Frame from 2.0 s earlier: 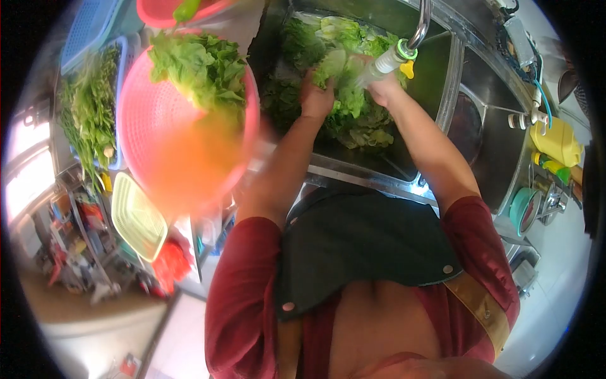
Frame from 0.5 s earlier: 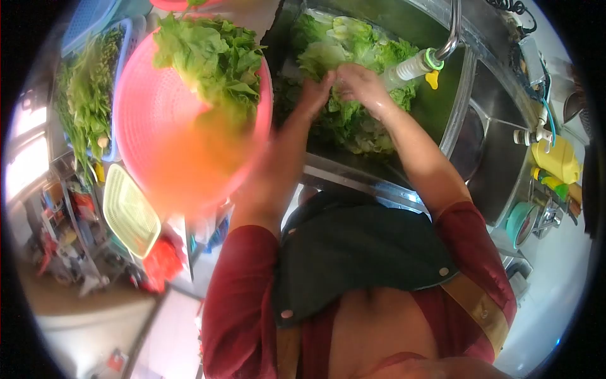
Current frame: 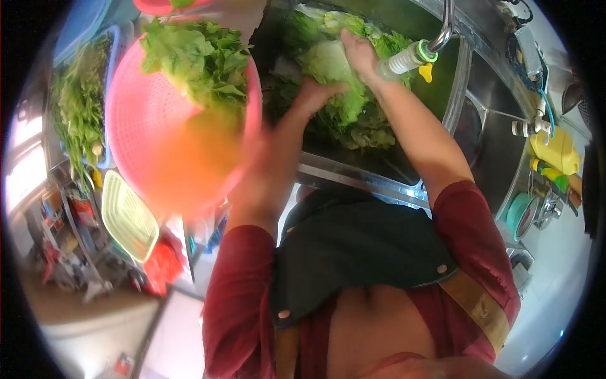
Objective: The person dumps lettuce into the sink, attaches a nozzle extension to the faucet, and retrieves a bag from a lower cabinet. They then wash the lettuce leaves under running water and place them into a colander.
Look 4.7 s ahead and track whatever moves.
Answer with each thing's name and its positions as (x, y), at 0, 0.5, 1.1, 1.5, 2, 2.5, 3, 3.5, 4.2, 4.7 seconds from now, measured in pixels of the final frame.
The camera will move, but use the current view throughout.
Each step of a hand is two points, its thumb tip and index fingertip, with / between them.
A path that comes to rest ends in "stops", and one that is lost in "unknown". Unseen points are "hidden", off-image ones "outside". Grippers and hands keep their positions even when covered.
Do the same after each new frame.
bunch of green lettuce leaves: (331, 72) (284, 52) (307, 60) (325, 67) (333, 70) (296, 55) (296, 54) (293, 56) hidden hidden
left hand: (343, 84)/(334, 66) (309, 64)/(287, 50) (324, 78)/(306, 62) (324, 82)/(312, 76) (320, 70)/(323, 64) (300, 63)/(292, 61) (312, 66)/(291, 55) (312, 70)/(294, 57) (353, 85)/(349, 73) (371, 92)/(356, 82)
right hand: (340, 33)/(342, 37) (337, 111)/(333, 89) (410, 94)/(404, 78) (369, 82)/(365, 59) (353, 82)/(360, 65) (373, 73)/(380, 63) (377, 85)/(377, 75) (362, 99)/(361, 90) (364, 75)/(365, 67) (420, 51)/(412, 43)

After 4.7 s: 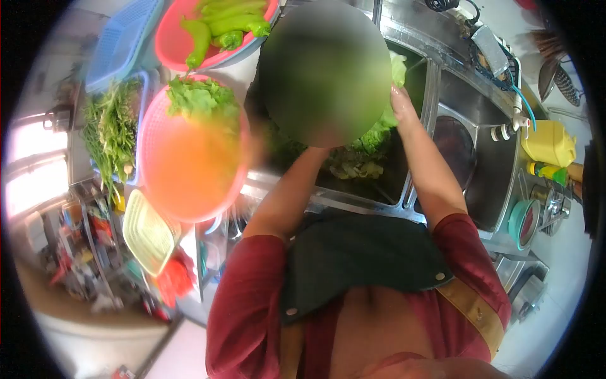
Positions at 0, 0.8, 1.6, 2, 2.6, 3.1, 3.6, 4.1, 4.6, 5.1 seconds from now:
bunch of green lettuce leaves: hidden (272, 156) (201, 149) (210, 124) stops
round pink colander: (193, 150) (193, 150) (193, 150) (205, 142) stops
pale green lettuce leaves: hidden hidden hidden hidden (360, 130) (328, 118) (327, 124) (335, 138) (329, 126) (314, 135)
left hand: (347, 126)/(337, 119) (273, 159)/(249, 117) (183, 137)/(192, 129) (196, 136)/(194, 134) (256, 209)/(245, 199) (324, 124)/(321, 117) (331, 122)/(318, 112) (314, 127)/(321, 126) (317, 121)/(310, 110) (306, 118)/(314, 115)
right hand: (379, 83)/(378, 77) (363, 166)/(362, 115) (350, 137)/(353, 133) (307, 128)/(315, 118) (361, 130)/(378, 126) (335, 108)/(334, 106) (328, 105)/(334, 103) (353, 102)/(347, 101) (336, 126)/(338, 114) (336, 116)/(334, 106)

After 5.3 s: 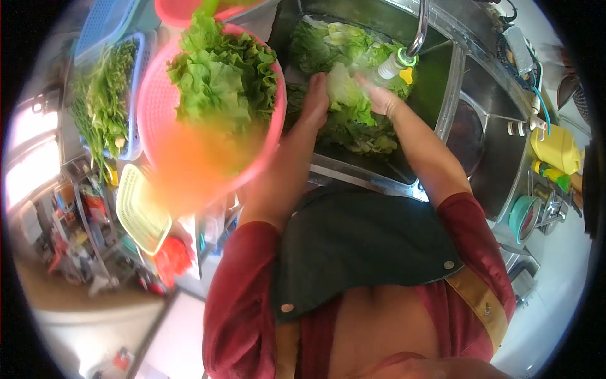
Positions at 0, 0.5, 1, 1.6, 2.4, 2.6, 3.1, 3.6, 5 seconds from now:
pale green lettuce leaves: (347, 95) (170, 91) stops
left hand: (326, 75)/(327, 73) (355, 100)/(344, 81) (351, 85)/(351, 78) (355, 98)/(345, 75) (340, 103)/(345, 85) (340, 103)/(345, 87) (337, 118)/(331, 107) (351, 95)/(338, 89) (350, 69)/(333, 62)
right hand: (352, 77)/(346, 77) (357, 91)/(357, 81) (360, 87)/(358, 75) (369, 77)/(368, 69) (362, 100)/(359, 88) (365, 100)/(360, 87) (373, 109)/(375, 97) (350, 98)/(344, 83) (344, 74)/(347, 65)

